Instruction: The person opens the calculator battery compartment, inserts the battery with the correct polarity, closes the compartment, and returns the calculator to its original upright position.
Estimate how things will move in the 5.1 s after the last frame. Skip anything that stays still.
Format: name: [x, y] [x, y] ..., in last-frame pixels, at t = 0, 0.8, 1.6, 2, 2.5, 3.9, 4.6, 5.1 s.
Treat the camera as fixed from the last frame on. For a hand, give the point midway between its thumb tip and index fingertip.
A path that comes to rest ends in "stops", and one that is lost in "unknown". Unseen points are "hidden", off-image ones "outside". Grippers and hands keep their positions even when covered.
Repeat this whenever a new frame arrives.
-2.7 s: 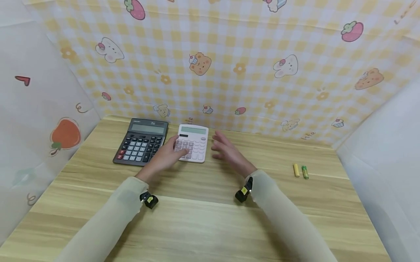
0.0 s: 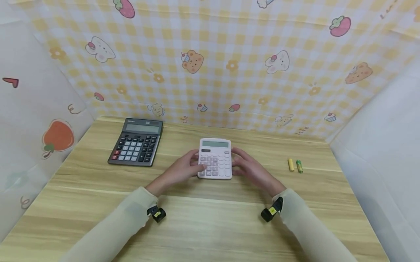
pale pink calculator: [215, 159] [226, 170] [231, 174] [231, 174] [230, 174] [225, 169] [225, 166] [227, 169]
left hand: [199, 157] [210, 168] [213, 173] [212, 182] [212, 185] [212, 179] stops
right hand: [231, 153] [243, 164] [248, 165] [245, 159] [240, 156] [239, 154] [245, 155] [247, 157]

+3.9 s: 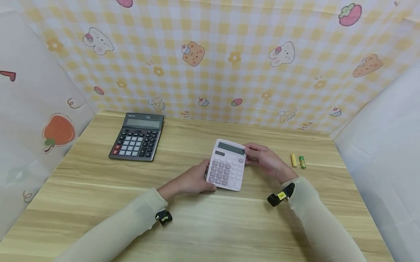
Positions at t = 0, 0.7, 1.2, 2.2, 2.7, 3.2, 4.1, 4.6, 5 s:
pale pink calculator: [226, 165] [227, 162] [228, 165] [231, 176] [229, 178] stops
right hand: [241, 150] [247, 151] [249, 153] [249, 165] [247, 169] [246, 171] stops

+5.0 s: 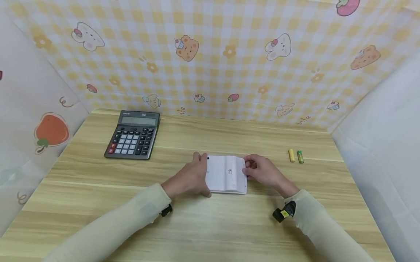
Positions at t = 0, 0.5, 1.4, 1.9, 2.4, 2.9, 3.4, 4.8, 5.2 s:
left hand: [207, 175] [207, 175] [206, 175] [206, 176] [217, 168] [223, 170] [221, 174] stops
right hand: [240, 167] [241, 167] [240, 167] [241, 167] [241, 158] [231, 163] [227, 172] stops

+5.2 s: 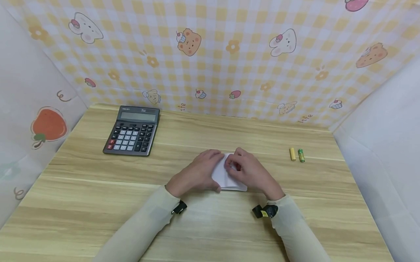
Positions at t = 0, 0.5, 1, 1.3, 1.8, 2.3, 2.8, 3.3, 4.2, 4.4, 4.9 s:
pale pink battery cover: hidden hidden hidden hidden [231, 170] [231, 171] [233, 169] [235, 168] [238, 168] [241, 167] [246, 166]
right hand: [225, 170] [225, 171] [225, 171] [226, 171] [227, 174] [230, 174] [229, 173] [229, 173] [233, 172] [236, 172] [242, 170]

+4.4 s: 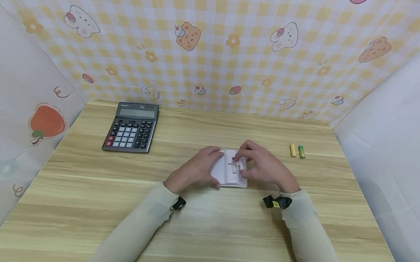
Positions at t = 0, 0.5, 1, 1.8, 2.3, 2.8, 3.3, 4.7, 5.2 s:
pale pink battery cover: [241, 164] [247, 163] [253, 160] [264, 158] [268, 158] stops
right hand: [236, 169] [242, 167] [248, 164] [259, 162] [264, 162] [265, 162] [264, 162] [266, 161] [281, 154]

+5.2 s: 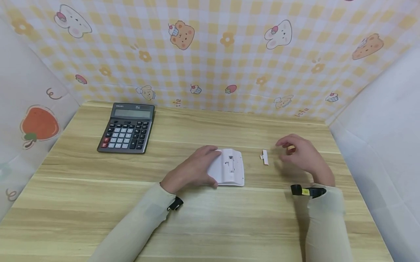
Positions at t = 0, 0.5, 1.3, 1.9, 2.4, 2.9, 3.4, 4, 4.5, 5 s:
green battery: [298, 149] [298, 149] [298, 149] [298, 149] [300, 150] [299, 147] [290, 145] [273, 145] [258, 148] [241, 156]
right hand: [277, 152] [293, 149] [298, 147] [295, 150] [296, 151] [296, 148] [288, 145] [271, 146] [257, 149] [241, 157]

